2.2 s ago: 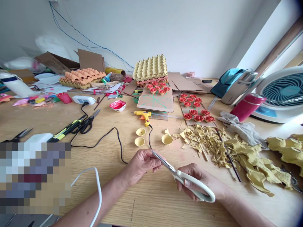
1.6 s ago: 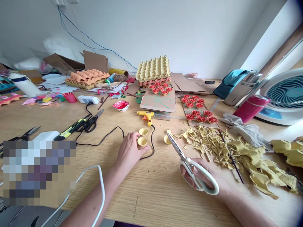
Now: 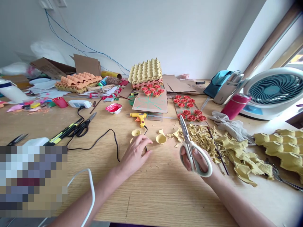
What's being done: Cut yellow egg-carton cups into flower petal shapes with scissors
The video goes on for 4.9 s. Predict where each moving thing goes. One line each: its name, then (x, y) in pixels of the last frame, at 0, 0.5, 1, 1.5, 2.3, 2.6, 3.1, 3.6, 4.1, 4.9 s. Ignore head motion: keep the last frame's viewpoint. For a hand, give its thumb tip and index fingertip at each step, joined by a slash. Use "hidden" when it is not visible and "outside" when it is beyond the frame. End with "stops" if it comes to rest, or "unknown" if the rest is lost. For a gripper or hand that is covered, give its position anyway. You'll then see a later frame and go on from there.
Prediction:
white-handled scissors: (190, 150) (196, 146) (189, 140) (188, 142) (189, 144) (192, 142) (184, 148) (181, 151) (181, 151) (177, 155)
yellow egg-carton cup: (161, 138) (163, 137) (173, 149) (173, 148) (173, 150) (169, 144) (161, 139) (157, 138) (159, 137) (163, 142)
left hand: (150, 150)/(153, 145) (160, 142)/(160, 142) (167, 148)/(168, 146) (172, 151)/(173, 147) (171, 150)/(173, 144) (168, 147)/(167, 141) (165, 145)/(162, 138) (162, 143)/(157, 132) (158, 138)/(160, 130) (160, 141)/(165, 142)
right hand: (192, 150)/(181, 154) (197, 148)/(185, 153) (180, 153)/(179, 143) (178, 154)/(181, 148) (178, 155)/(180, 149) (181, 151)/(182, 146) (179, 154)/(179, 155) (177, 157)/(177, 157) (177, 156)/(178, 157) (176, 163)/(178, 158)

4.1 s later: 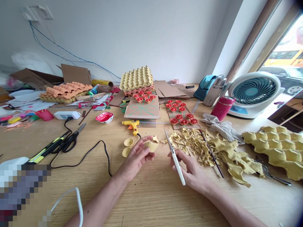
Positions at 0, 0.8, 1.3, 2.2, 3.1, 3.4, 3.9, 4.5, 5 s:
white-handled scissors: (175, 158) (171, 162) (171, 164) (171, 165) (171, 166) (171, 166) (170, 163) (171, 165) (171, 167)
yellow egg-carton cup: (151, 146) (156, 151) stops
left hand: (150, 148)/(153, 138) (153, 150)/(158, 150) (154, 153)/(160, 147) (154, 152)/(159, 143) (157, 156)/(159, 143) (156, 155)/(158, 141) (158, 156)/(159, 143) stops
right hand: (172, 164)/(172, 165) (170, 171)/(172, 166) (172, 173)/(176, 168) (171, 172)/(177, 171) (171, 174)/(178, 173) (173, 173)/(180, 175) (171, 172)/(175, 169) (173, 172)/(178, 173) (171, 174)/(180, 177)

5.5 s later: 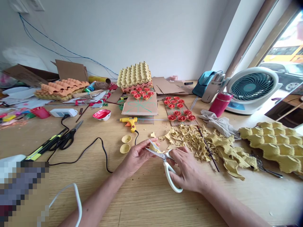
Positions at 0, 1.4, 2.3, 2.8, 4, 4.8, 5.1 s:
white-handled scissors: (167, 161) (167, 160) (168, 159) (171, 156) (167, 158) (167, 158) (169, 162)
left hand: (156, 152)/(159, 140) (157, 153)/(157, 138) (154, 151)/(154, 135) (144, 141)/(154, 137) (150, 152)/(148, 151) (152, 152)/(147, 151) (152, 153)/(148, 151)
right hand: (168, 170)/(173, 168) (168, 167)/(171, 165) (169, 165)/(176, 168) (170, 161)/(177, 165) (169, 166)/(173, 164) (168, 164)/(172, 163) (167, 167)/(172, 171)

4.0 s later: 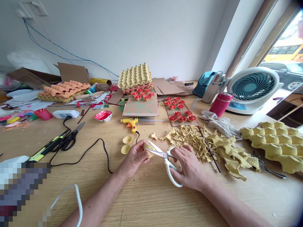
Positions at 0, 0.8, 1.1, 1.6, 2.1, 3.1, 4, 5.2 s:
white-handled scissors: (168, 159) (168, 159) (169, 163) (170, 162) (172, 158) (177, 152) (168, 159) (169, 162)
left hand: (150, 153)/(148, 151) (153, 153)/(148, 152) (153, 153)/(149, 152) (151, 153)/(153, 145) (153, 153)/(156, 149) (155, 154)/(156, 139) (156, 154)/(156, 144) (156, 154)/(157, 140)
right hand: (170, 166)/(174, 165) (169, 165)/(173, 164) (167, 168)/(173, 172) (166, 167)/(174, 173) (170, 166)/(172, 170) (173, 158)/(173, 163) (169, 166)/(171, 162) (170, 169)/(180, 171)

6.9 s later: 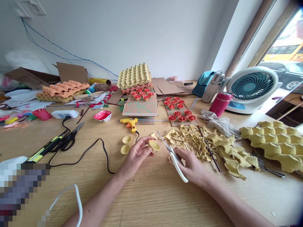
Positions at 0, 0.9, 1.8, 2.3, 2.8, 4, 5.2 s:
white-handled scissors: (173, 156) (174, 158) (169, 158) (169, 161) (169, 161) (169, 161) (171, 155)
left hand: (153, 148)/(154, 140) (155, 152)/(155, 136) (158, 153)/(155, 144) (158, 155)/(155, 146) (156, 153)/(155, 142) (156, 152)/(152, 143) (147, 144)/(151, 145)
right hand: (170, 159)/(175, 164) (170, 164)/(174, 168) (170, 165)/(174, 163) (170, 168)/(177, 168) (170, 168)/(179, 171) (170, 166)/(178, 171) (171, 163)/(175, 159)

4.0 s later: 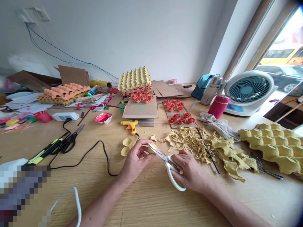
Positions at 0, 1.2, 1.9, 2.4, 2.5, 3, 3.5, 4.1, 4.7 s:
white-handled scissors: (169, 163) (170, 157) (170, 155) (174, 149) (175, 148) (176, 146) (175, 147) (175, 152) (170, 157)
yellow egg-carton cup: (152, 149) (148, 148) (151, 149) (157, 151) (159, 154) (161, 156) (157, 156) (153, 151) (150, 148)
left hand: (156, 154)/(152, 145) (147, 146)/(150, 147) (150, 148)/(154, 150) (159, 159)/(156, 146) (160, 159)/(158, 148) (164, 165)/(163, 150) (165, 165)/(158, 149) (160, 158)/(156, 143) (157, 154)/(150, 141)
right hand: (170, 168)/(178, 173) (171, 165)/(174, 161) (172, 159)/(178, 163) (168, 159)/(170, 157) (168, 160)/(168, 155) (168, 161)/(169, 153) (168, 160)/(169, 154) (171, 159)/(173, 160) (169, 165)/(174, 164)

